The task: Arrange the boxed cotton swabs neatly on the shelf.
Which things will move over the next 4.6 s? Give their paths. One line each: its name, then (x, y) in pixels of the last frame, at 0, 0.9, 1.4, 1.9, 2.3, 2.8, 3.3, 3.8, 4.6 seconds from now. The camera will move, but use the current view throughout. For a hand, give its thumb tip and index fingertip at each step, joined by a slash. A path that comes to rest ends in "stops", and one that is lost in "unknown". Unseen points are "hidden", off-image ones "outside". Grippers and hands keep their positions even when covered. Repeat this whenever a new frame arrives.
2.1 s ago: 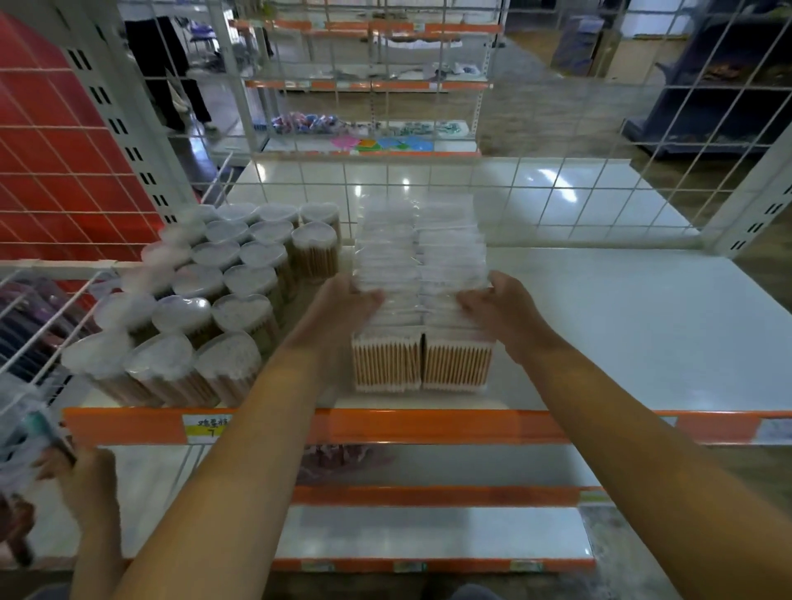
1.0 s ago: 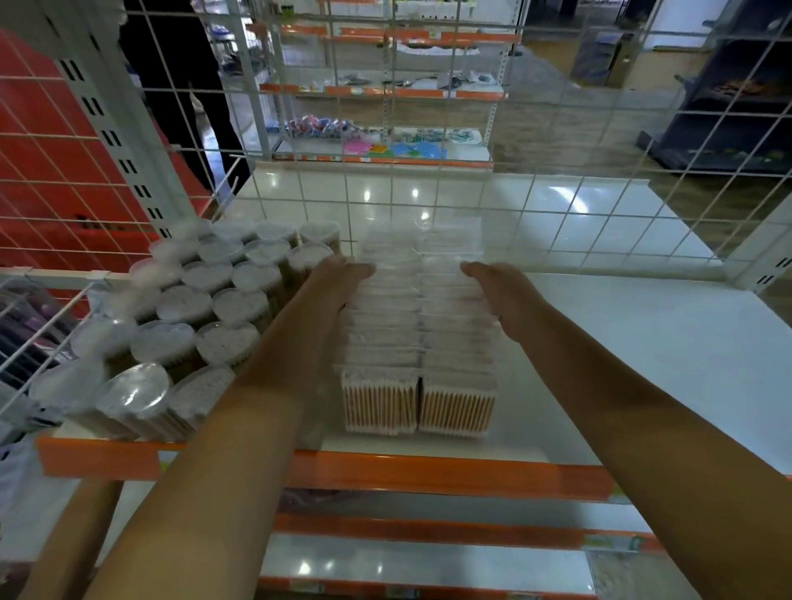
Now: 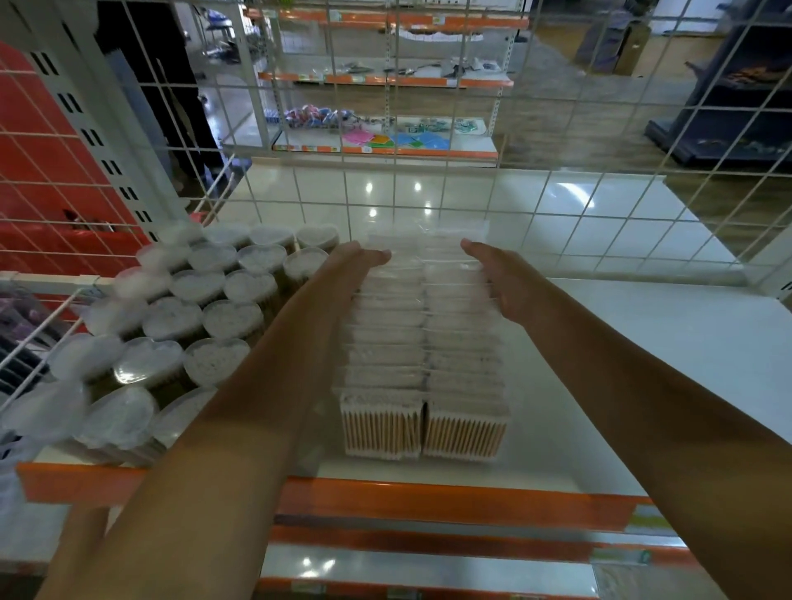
left hand: (395, 251)/(367, 263) (395, 229)/(374, 239) (396, 220)/(361, 199) (426, 323)/(405, 238) (406, 404)/(410, 321) (411, 399)/(411, 313) (419, 413)/(403, 313) (236, 450)/(249, 318) (28, 437)/(32, 351)
right hand: (453, 237)/(454, 259) (458, 219)/(460, 244) (469, 221)/(471, 240) (436, 308)/(439, 260) (423, 412)/(411, 341) (427, 411)/(419, 331) (416, 410)/(402, 334) (230, 430)/(237, 352) (53, 454)/(81, 416)

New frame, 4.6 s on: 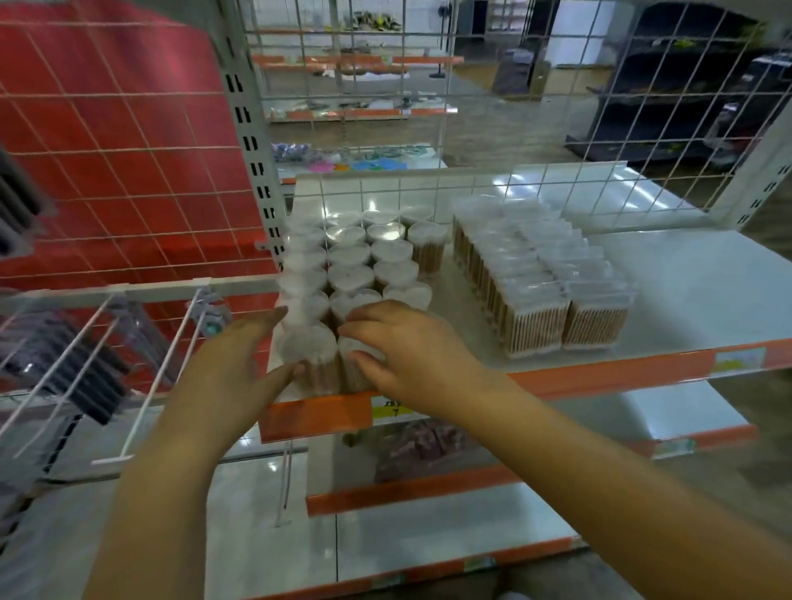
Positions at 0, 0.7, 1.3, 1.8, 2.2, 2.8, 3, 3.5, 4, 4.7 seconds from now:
heart-shaped cotton swab box: (311, 359) (301, 364) (302, 364) (294, 364) (298, 361) (296, 361) (297, 362) (298, 363) (291, 364) (286, 363)
left hand: (304, 362)/(287, 297) (280, 369)/(265, 315) (269, 379)/(254, 326) (277, 371)/(264, 323) (255, 352)/(291, 320) (251, 339)/(285, 316) (252, 338)/(287, 317) (254, 338)/(288, 318) (240, 335)/(271, 315) (250, 341)/(271, 302)
right hand: (356, 355)/(348, 336) (311, 374)/(331, 351) (339, 367)/(319, 354) (265, 360)/(295, 327) (292, 368)/(307, 341) (277, 363)/(300, 329) (301, 368)/(311, 349) (324, 367)/(299, 349) (308, 362)/(300, 351) (297, 359)/(296, 348)

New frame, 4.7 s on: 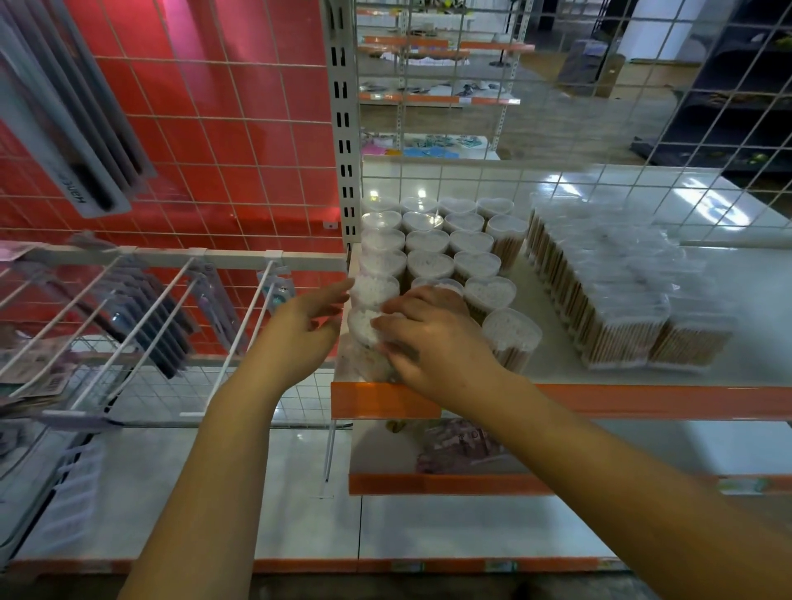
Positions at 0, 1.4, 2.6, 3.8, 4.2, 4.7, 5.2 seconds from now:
heart-shaped cotton swab box: (511, 339) (511, 339) (507, 351) (520, 350) (519, 350) (522, 350) (525, 352)
left hand: (333, 317)/(355, 281) (358, 332)/(371, 287) (420, 340)/(469, 316) (447, 346)/(453, 327) (465, 347)/(448, 336) (437, 346)/(442, 316) (469, 350)/(449, 339)
right hand: (383, 341)/(379, 330) (391, 340)/(381, 331) (516, 321)/(489, 302) (519, 331)/(498, 318) stops

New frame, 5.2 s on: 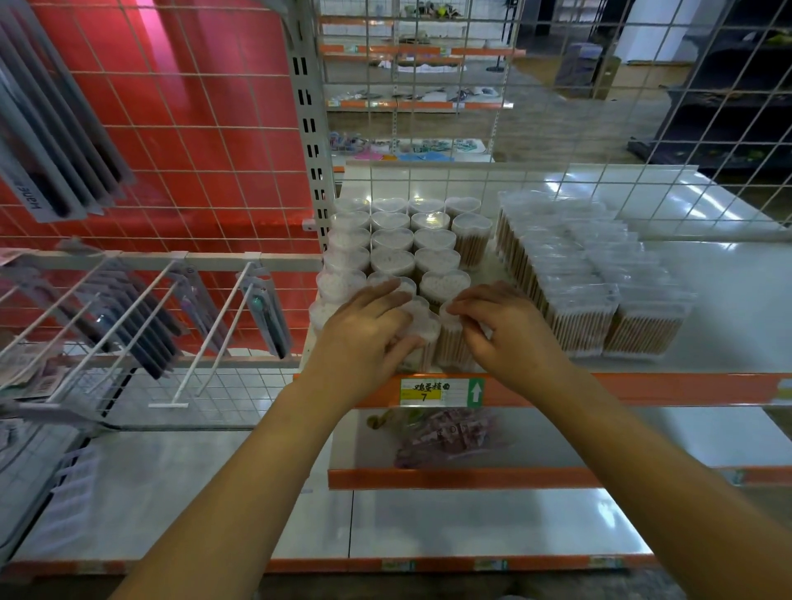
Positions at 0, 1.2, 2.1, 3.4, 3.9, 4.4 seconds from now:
heart-shaped cotton swab box: (325, 325) (325, 325) (325, 325) (343, 321) (340, 317) (334, 311)
heart-shaped cotton swab box: (416, 335) (412, 335) (409, 333) (390, 328) (389, 325) (394, 321)
heart-shaped cotton swab box: (457, 336) (454, 336) (449, 315) (449, 315) (449, 315) (433, 313)
left hand: (420, 339)/(404, 330) (413, 332)/(407, 328) (406, 336)/(406, 320) (355, 334)/(360, 263) (355, 333)/(359, 260) (391, 326)/(375, 248)
right hand: (464, 321)/(447, 310) (462, 316)/(448, 311) (394, 278)/(388, 267) (386, 340)/(379, 269) (381, 338)/(376, 266) (402, 326)/(402, 247)

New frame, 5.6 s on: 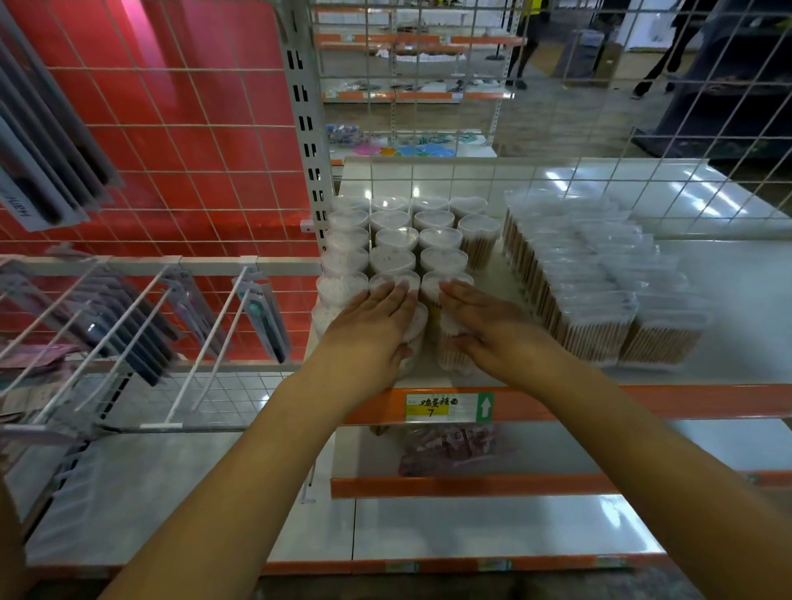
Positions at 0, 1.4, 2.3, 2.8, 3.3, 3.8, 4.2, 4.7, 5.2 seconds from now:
left hand: (414, 335)/(420, 272) (425, 337)/(428, 270) (421, 342)/(424, 280) (421, 341)/(424, 281) (407, 334)/(406, 271) (363, 333)/(351, 262) (349, 344)/(343, 281) (365, 357)/(334, 295) (347, 362)/(329, 287)
right hand: (447, 333)/(433, 278) (477, 334)/(455, 308) (480, 343)/(445, 310) (475, 342)/(447, 301) (469, 341)/(447, 293) (449, 350)/(452, 304) (452, 344)/(453, 305) (443, 355)/(456, 298) (455, 328)/(455, 287)

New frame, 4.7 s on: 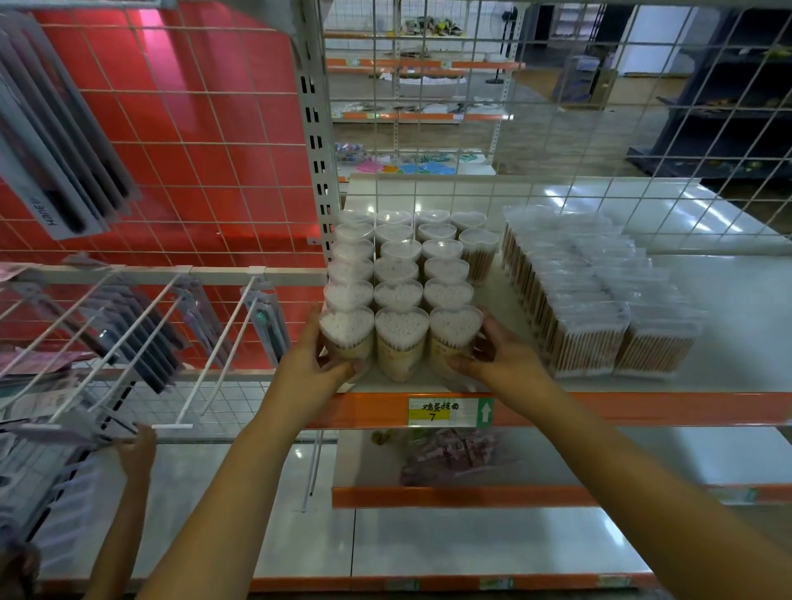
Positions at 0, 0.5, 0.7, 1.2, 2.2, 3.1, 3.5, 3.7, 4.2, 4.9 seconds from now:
left hand: (369, 362)/(340, 303) (352, 366)/(335, 295) (301, 273)/(301, 267) (338, 268)/(362, 273) (376, 265)/(377, 265) (363, 247)/(368, 240) (358, 246)/(365, 232) (357, 234)/(355, 219) (358, 221)/(356, 211) (368, 219)/(359, 232)
right hand: (444, 361)/(457, 306) (455, 335)/(455, 295) (489, 267)/(475, 260) (467, 258)/(435, 260) (386, 269)/(387, 263) (400, 251)/(397, 241) (397, 244)/(400, 235) (395, 234)/(398, 245) (394, 217)/(394, 216) (387, 212)/(391, 220)

